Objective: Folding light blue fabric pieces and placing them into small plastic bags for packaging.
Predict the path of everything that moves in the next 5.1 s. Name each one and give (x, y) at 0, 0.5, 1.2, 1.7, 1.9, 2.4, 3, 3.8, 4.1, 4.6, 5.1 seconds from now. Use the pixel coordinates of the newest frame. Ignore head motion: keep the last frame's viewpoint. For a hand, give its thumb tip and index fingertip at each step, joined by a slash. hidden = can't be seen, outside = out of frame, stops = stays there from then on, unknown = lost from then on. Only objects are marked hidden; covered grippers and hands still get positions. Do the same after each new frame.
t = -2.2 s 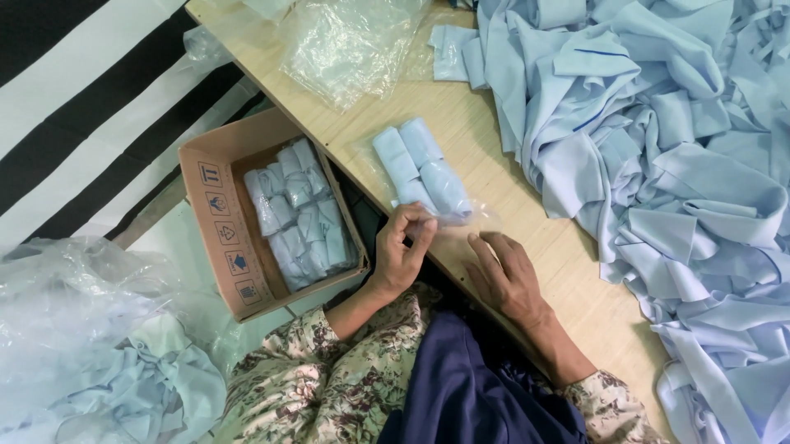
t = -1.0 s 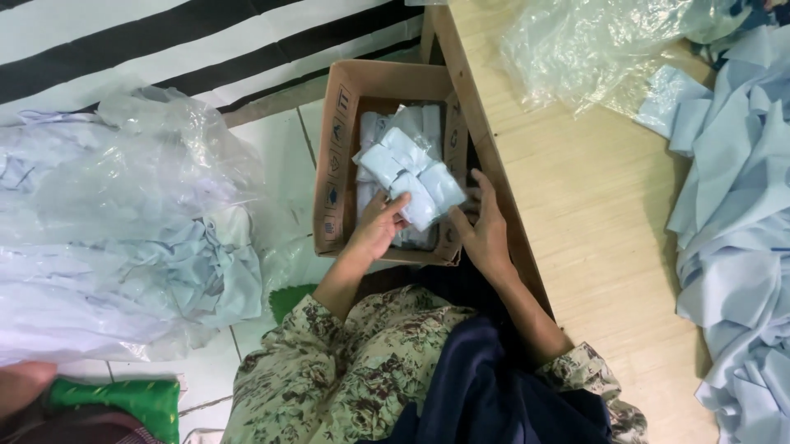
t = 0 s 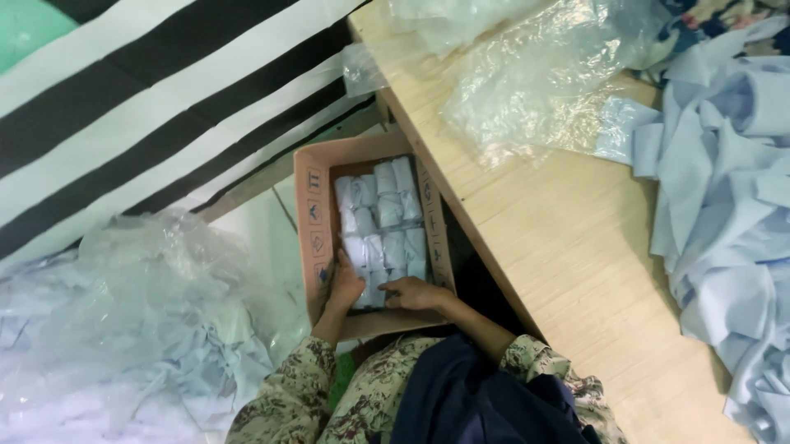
clear bag of four fabric rolls: (367, 268) (367, 269) (403, 258) stops
light blue fabric piece: hidden hidden (776, 312) outside outside outside (684, 415) (697, 392) (706, 393) (689, 383) (723, 382)
left hand: (361, 281)/(339, 252) (369, 246)/(373, 227) (758, 324)/(787, 336) outside (784, 382)/outside (736, 348)/(740, 339) (651, 346)/(673, 311) (712, 295)/(718, 276) (673, 346)/(681, 334) (656, 276)/(670, 262) (708, 280)/(708, 278)
right hand: (384, 303)/(379, 287) (448, 307)/(431, 277) (742, 326)/(763, 318) outside outside outside outside/(786, 440) outside outside outside outside

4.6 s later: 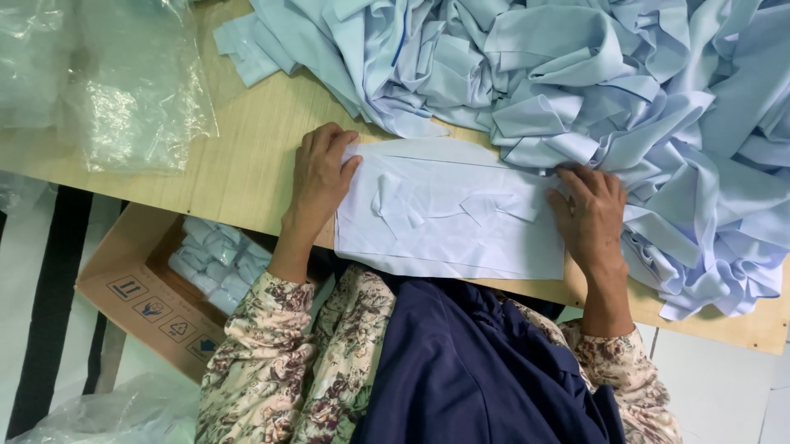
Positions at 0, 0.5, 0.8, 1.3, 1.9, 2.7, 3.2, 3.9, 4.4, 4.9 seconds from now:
light blue fabric piece: (449, 210) (453, 193) (454, 205) (457, 207) (456, 210) (462, 209) (470, 207) (476, 212) (467, 212) (458, 212)
left hand: (356, 157)/(354, 138) (356, 139)/(355, 137) (347, 166)/(362, 138) (342, 183)/(356, 187) (361, 239)/(360, 232) (361, 203)/(363, 198) (367, 184)/(369, 177) (540, 230)/(545, 222) (544, 228)/(554, 210) (538, 230)/(549, 213)
right hand: (553, 189)/(558, 175) (573, 181)/(573, 174) (578, 192)/(567, 189) (580, 193)/(564, 188) (536, 258)/(535, 241) (565, 219)/(562, 213) (571, 210)/(576, 199) (579, 214)/(587, 197) (570, 211)/(588, 213) (560, 217)/(570, 204)

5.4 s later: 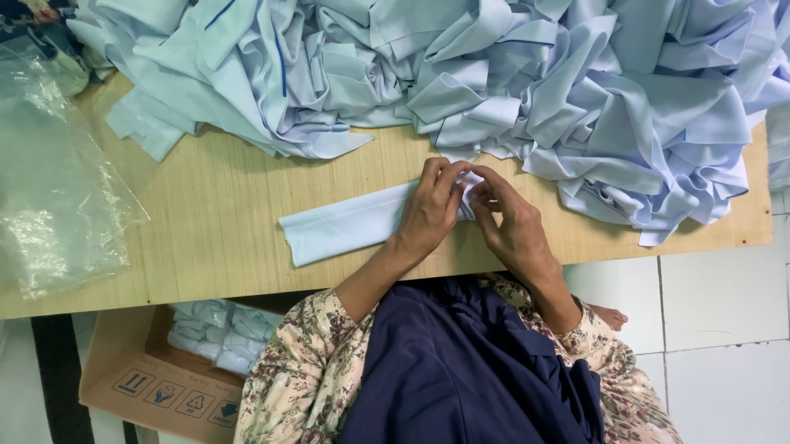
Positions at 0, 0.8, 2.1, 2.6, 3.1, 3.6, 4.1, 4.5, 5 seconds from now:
light blue fabric piece: (385, 218) (381, 220) (378, 218) (380, 215) (380, 215) (409, 202) (399, 207) (399, 207) (397, 199)
left hand: (461, 183)/(470, 164) (468, 178)/(455, 173) (424, 215)/(433, 196) (432, 201)/(428, 164) (428, 197)/(435, 174) (411, 205)/(412, 177) (409, 206)/(412, 179) (410, 206)/(411, 179) (415, 214)/(412, 184)
right hand: (476, 203)/(474, 165) (463, 213)/(460, 201) (447, 205)/(462, 195) (448, 208)/(447, 184) (437, 207)/(460, 178) (455, 199)/(459, 165) (433, 206)/(427, 177) (423, 209)/(431, 166) (432, 202)/(423, 164)

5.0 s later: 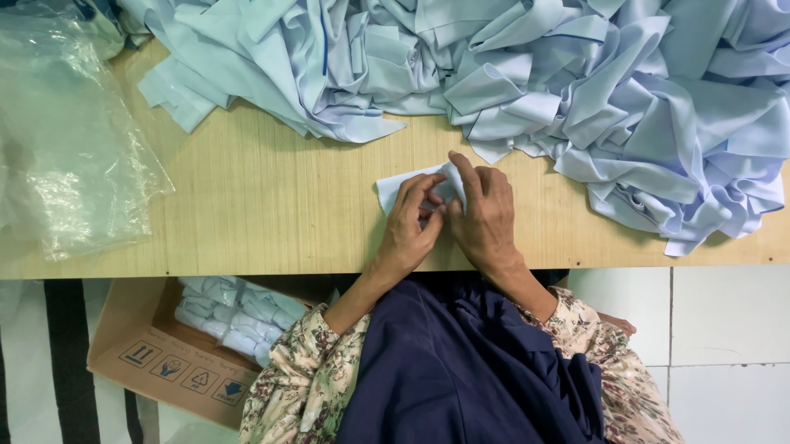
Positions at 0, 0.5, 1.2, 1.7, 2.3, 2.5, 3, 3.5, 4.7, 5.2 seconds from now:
light blue fabric piece: (426, 189) (429, 192) (425, 205) (422, 205) (411, 204) (413, 204) (426, 207) (429, 208) (426, 196) (419, 190)
left hand: (442, 205)/(443, 175) (459, 209)/(442, 166) (410, 230)/(427, 219) (428, 246)/(422, 221) (427, 245)/(422, 222) (428, 245)/(423, 224) (436, 250)/(423, 223) (432, 249)/(423, 217) (425, 203)/(414, 179) (420, 185)/(409, 156)
right hand: (459, 196)/(456, 155) (474, 189)/(453, 163) (450, 246)/(445, 215) (446, 214)/(444, 206) (415, 192)/(425, 191) (424, 196)/(422, 188) (439, 195)/(434, 190) (437, 244)/(429, 212) (435, 182)/(437, 173) (435, 182)/(432, 166)

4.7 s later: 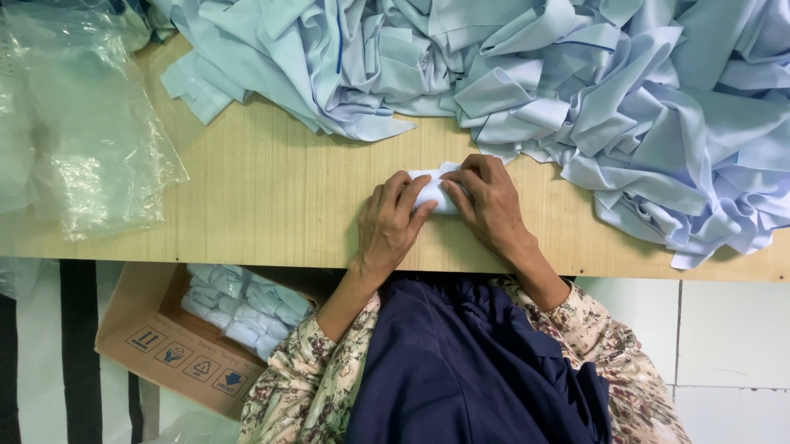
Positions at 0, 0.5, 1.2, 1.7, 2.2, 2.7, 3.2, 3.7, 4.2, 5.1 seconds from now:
light blue fabric piece: (436, 191) (430, 184) (419, 192) (334, 260) (334, 260) (334, 260) (334, 260) (355, 238) (418, 196) (424, 220)
small clear plastic bag: hidden hidden hidden hidden hidden (105, 141) (77, 170) (267, 203) (275, 193) (300, 208)
left hand: (435, 202)/(425, 178) (431, 184)/(421, 155) (443, 208)/(436, 161) (348, 199)/(313, 158) (213, 195)/(194, 180) (177, 225)/(164, 208) (189, 201)/(190, 200) (186, 202)/(181, 187) (366, 228)/(349, 207) (386, 205)/(387, 206)
right hand: (445, 183)/(448, 174) (445, 182)/(443, 167) (436, 197)/(440, 160) (374, 204)/(361, 167) (178, 225)/(160, 205) (139, 221)/(139, 210) (117, 190)/(92, 196) (377, 190)/(361, 184) (437, 186)/(437, 153) (436, 216)/(436, 177)

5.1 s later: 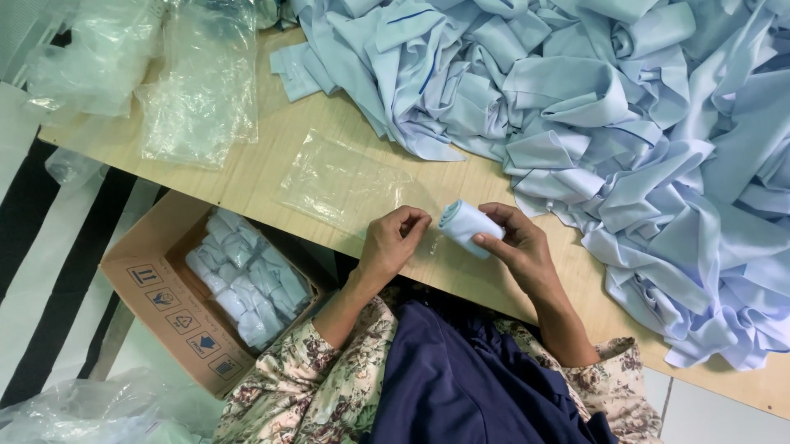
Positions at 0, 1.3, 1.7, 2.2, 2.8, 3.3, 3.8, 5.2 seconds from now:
light blue fabric piece: (472, 228) (378, 189) (337, 182) (290, 171) (255, 160) (261, 157) (258, 140) (298, 135)
small clear plastic bag: (358, 195) (334, 191) (323, 190) (310, 196) (283, 185) (315, 193) (298, 173) (323, 164)
light blue fabric piece: hidden hidden hidden hidden hidden hidden (588, 107) (656, 47)
left hand: (429, 218)/(429, 219) (436, 218)/(431, 210) (429, 217)/(427, 208) (380, 194)/(370, 158) (372, 192)/(363, 152) (371, 192)/(350, 147) (343, 161)/(342, 135) (634, 14)/(618, 52)
right hand: (472, 239)/(481, 207) (466, 197)/(451, 191) (435, 173)/(427, 155) (415, 168)/(406, 150) (382, 135)/(358, 128) (414, 182)/(406, 155) (581, 129)/(581, 107) (657, 120)/(714, 95)

